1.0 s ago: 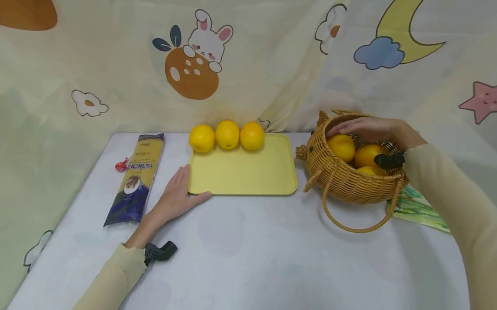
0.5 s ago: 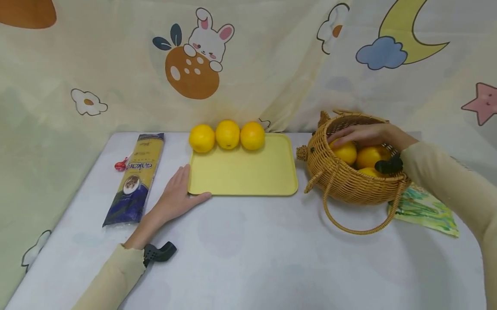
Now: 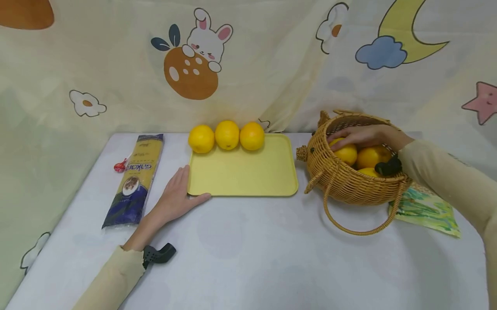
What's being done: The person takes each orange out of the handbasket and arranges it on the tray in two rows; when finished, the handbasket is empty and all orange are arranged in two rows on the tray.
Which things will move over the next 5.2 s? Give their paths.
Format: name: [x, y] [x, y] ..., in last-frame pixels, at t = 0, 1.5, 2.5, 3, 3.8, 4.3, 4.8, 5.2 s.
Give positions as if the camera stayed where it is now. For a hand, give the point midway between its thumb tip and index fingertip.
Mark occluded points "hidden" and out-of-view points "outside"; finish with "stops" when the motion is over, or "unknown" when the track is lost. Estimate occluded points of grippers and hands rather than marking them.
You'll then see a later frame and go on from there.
orange: [343, 152] [344, 143] [338, 107] [334, 81] [263, 106] [273, 118] [277, 127] [275, 133]

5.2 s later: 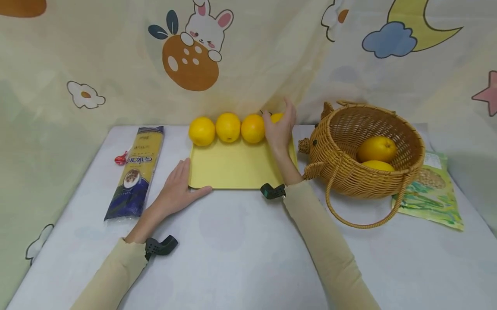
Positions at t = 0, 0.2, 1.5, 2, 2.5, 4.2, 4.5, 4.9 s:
orange: [377, 151] [377, 151] [377, 151] [377, 151] [377, 151] [366, 150] stops
right hand: [277, 101] [265, 86] [349, 83] [359, 103] [352, 125] [351, 145] stops

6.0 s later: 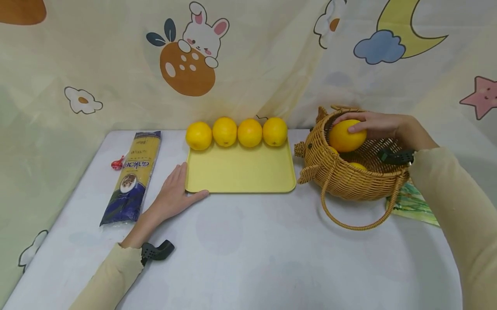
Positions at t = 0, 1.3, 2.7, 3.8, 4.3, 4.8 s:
orange: [347, 136] [356, 113] [196, 103] [194, 147] [192, 154] [192, 157]
right hand: [343, 129] [355, 100] [193, 92] [185, 145] [185, 151] [185, 155]

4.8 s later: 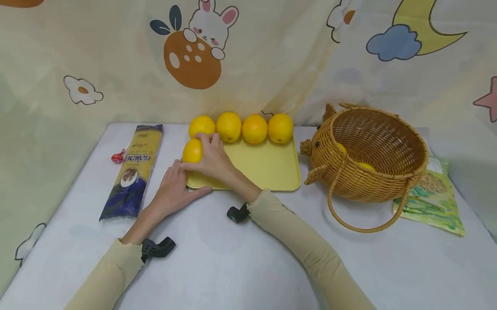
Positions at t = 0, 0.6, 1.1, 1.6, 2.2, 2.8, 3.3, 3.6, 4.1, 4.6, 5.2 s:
right hand: [188, 151] [201, 133] [195, 125] [205, 120] [346, 74] [354, 116] [342, 137] [340, 140] [338, 142] stops

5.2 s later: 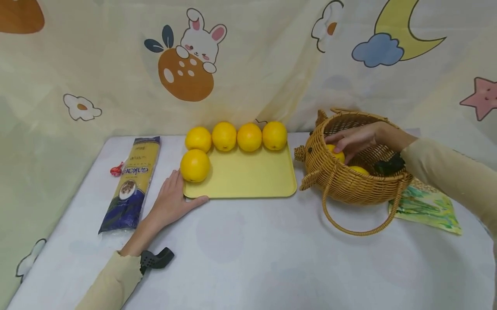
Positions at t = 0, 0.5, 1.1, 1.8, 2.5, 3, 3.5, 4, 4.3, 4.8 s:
orange: [335, 155] [338, 158] [337, 154] [345, 135] [317, 106] [259, 135] [224, 147] [224, 141] [224, 146] [220, 157]
right hand: [329, 147] [331, 151] [331, 146] [346, 127] [321, 98] [262, 132] [231, 140] [223, 129] [221, 139] [216, 153]

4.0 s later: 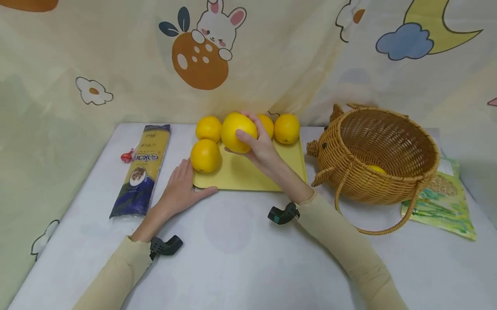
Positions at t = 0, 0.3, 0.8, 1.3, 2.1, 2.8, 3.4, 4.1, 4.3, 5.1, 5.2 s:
orange: [239, 133] [237, 138] [232, 149] [233, 151] stops
right hand: [237, 120] [233, 131] [227, 145] [228, 145] [242, 128] [266, 101] [267, 126] [353, 112] [354, 123] [345, 162] [346, 164]

